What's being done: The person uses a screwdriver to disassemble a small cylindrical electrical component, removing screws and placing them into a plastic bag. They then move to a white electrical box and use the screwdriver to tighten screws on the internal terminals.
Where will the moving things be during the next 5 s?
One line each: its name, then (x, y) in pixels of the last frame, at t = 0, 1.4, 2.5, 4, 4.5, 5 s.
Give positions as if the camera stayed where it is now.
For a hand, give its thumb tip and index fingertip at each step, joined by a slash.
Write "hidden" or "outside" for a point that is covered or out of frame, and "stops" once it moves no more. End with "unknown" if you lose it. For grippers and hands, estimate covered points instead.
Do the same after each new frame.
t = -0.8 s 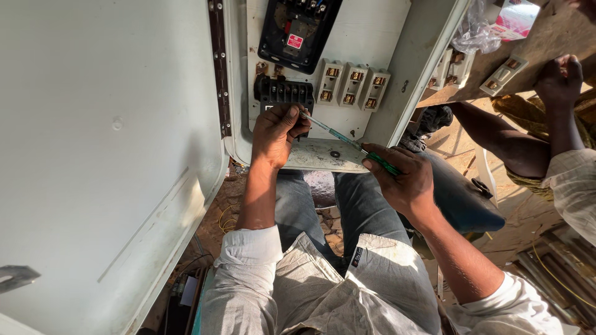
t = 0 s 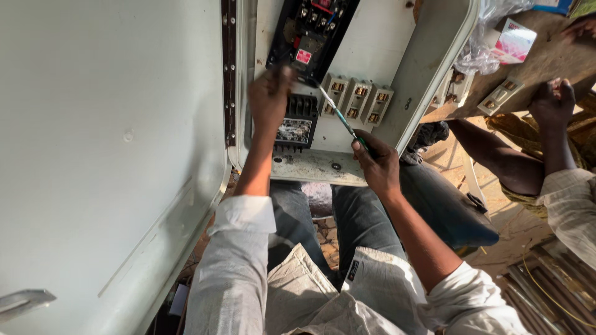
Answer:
green-handled screwdriver: (346, 125) outside hidden hidden hidden hidden
left hand: (290, 74)/(291, 71) (282, 68)/(268, 34) (288, 68)/(272, 36) (282, 72)/(272, 44) (272, 76)/(266, 56) (277, 65)/(280, 72)
right hand: (353, 144)/(354, 131) (351, 2)/outside outside unknown

